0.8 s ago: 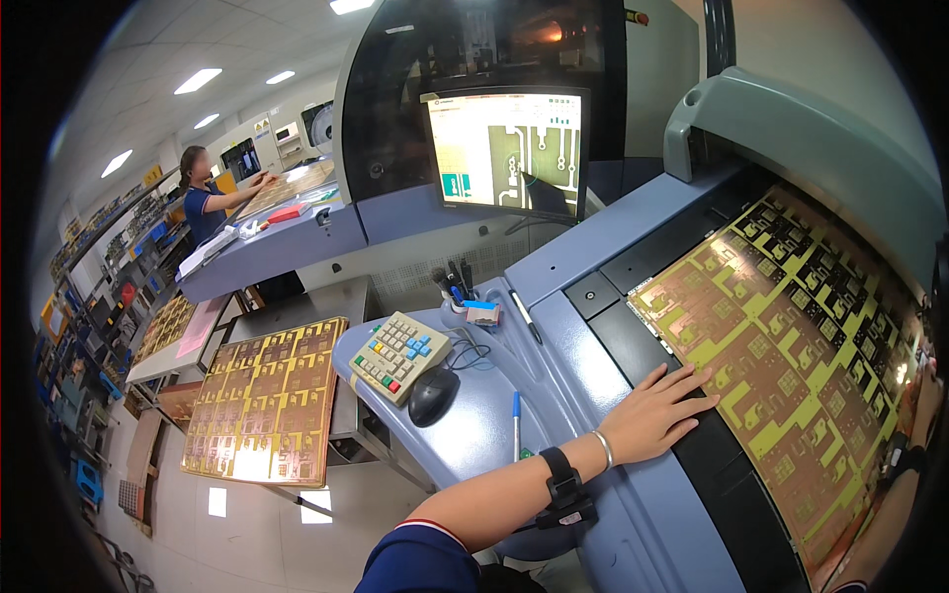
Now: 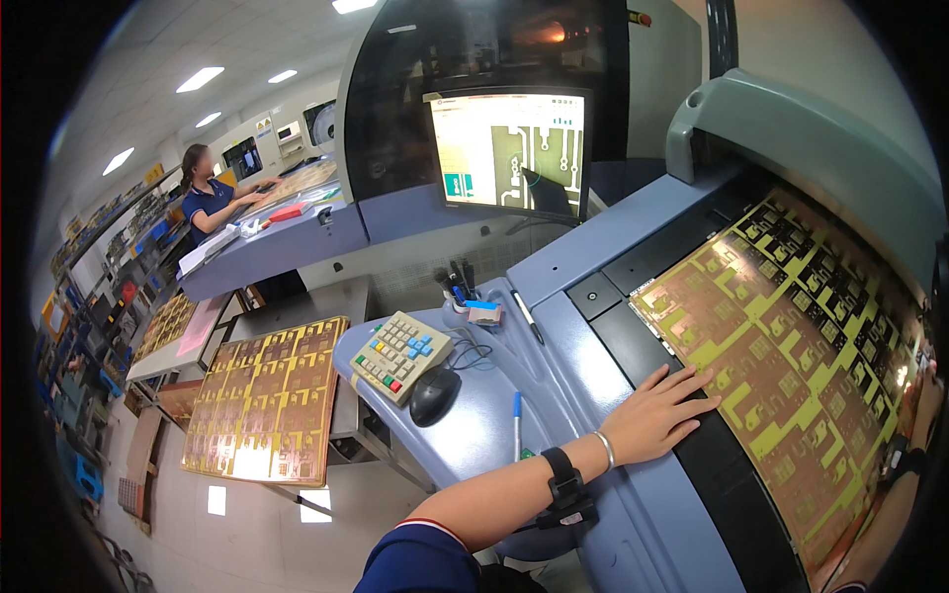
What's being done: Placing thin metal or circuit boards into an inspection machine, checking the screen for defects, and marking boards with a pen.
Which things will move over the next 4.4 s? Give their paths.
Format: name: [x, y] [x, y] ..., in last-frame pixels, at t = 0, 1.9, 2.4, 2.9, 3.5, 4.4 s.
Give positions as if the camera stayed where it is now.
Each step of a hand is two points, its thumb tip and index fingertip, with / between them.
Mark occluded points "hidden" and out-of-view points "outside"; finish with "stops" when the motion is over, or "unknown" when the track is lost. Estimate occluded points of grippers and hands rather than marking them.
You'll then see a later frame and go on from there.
white pen-shaped knife: hidden hidden hidden [623, 501] [541, 520] [512, 523]
left hand: [691, 423]/[716, 397] [636, 405]/[661, 376] [382, 342]/[392, 337] [379, 342]/[387, 335] stops

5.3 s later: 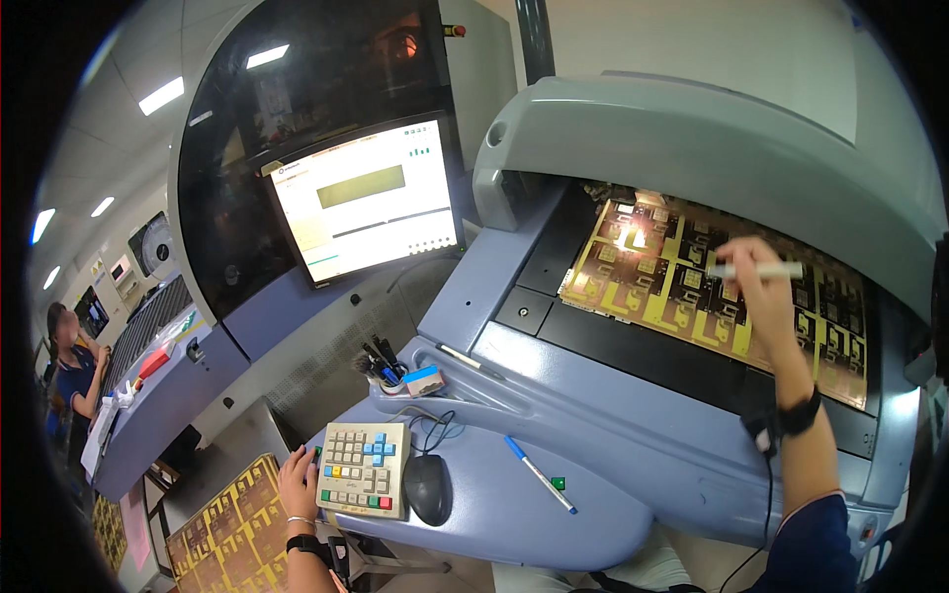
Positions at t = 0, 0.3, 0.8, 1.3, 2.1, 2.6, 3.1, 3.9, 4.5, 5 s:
white pen-shaped knife: [756, 271] [698, 228] [661, 213] [660, 216] [670, 215] [672, 213] [668, 211] [757, 423] [727, 468] [721, 445]
right hand: [735, 252]/[722, 261] [681, 221]/[680, 226] [650, 214]/[649, 212] [648, 212]/[652, 215] [654, 212]/[655, 217] [656, 209]/[657, 215] [654, 208]/[656, 216] [745, 422]/[742, 424] [725, 460]/[709, 450] [713, 446]/[704, 430]

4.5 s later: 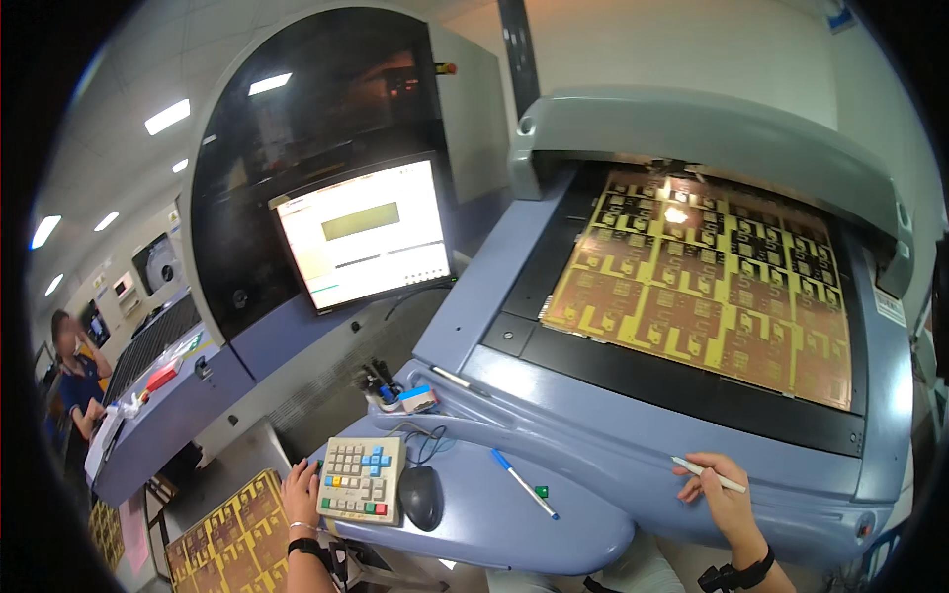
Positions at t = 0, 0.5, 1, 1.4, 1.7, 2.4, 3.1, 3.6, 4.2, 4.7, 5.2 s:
white pen-shaped knife: [707, 474] [702, 453] [707, 451] [752, 249] [738, 202] [712, 185] stops
right hand: [705, 467]/[690, 458] [693, 454]/[686, 440] [698, 448]/[686, 440] [735, 239]/[726, 240] [729, 192]/[727, 198] [709, 184]/[708, 186] stops

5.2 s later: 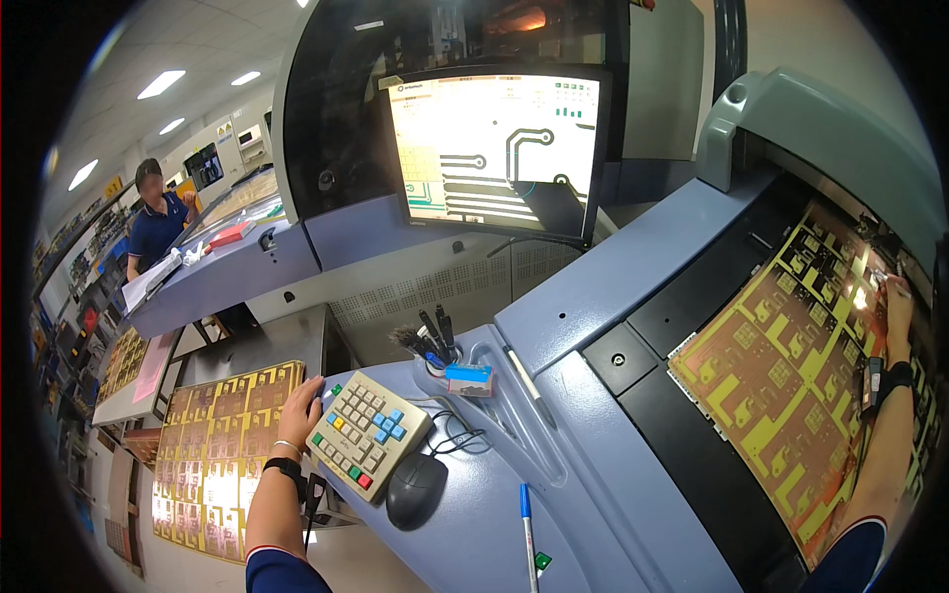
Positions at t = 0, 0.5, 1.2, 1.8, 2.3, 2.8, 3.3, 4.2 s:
copper and yellow circuit board panel: [816, 366] [816, 366] [816, 366] [816, 366] [870, 407] [867, 407] [884, 429] hidden
white pen-shaped knife: [888, 279] [897, 272] hidden outside [822, 502] [799, 478] [844, 504] hidden
left hand: [316, 402]/[319, 382] [319, 401]/[324, 383] [339, 398]/[345, 386] [337, 396]/[342, 381] [322, 382]/[325, 362] [491, 481]/[521, 459] [764, 440]/[794, 420] unknown

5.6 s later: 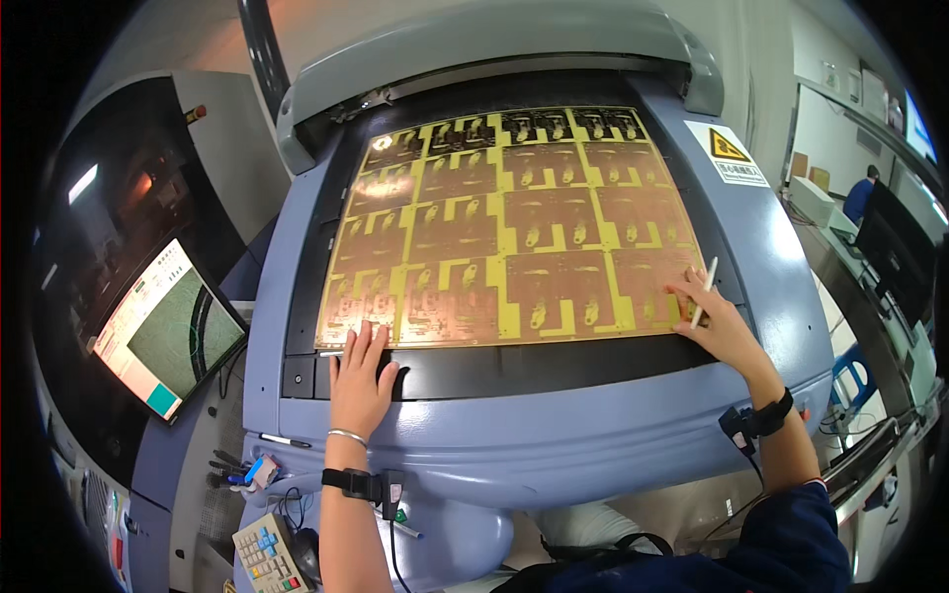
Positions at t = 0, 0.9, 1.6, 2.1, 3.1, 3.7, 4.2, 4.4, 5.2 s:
copper and yellow circuit board panel: [500, 225] [499, 218] [469, 226] stops
white pen-shaped knife: [704, 292] [693, 263] [663, 307] [469, 458] [456, 482] [463, 485] [459, 483] [456, 485] [493, 412]
left hand: [391, 367]/[383, 329] [377, 370]/[372, 337] outside/[227, 584] [250, 567]/[251, 557] [253, 559]/[247, 549] [258, 564]/[251, 554] [254, 559]/[250, 551] [253, 561]/[249, 552] [237, 589]/[228, 579]
right hand: [680, 328]/[676, 288] [675, 290]/[669, 257] [650, 314]/[635, 299] [465, 468]/[443, 465] [459, 494]/[431, 494] [463, 496]/[436, 502] [460, 496]/[431, 500] [460, 497]/[430, 503] [495, 437]/[464, 428]

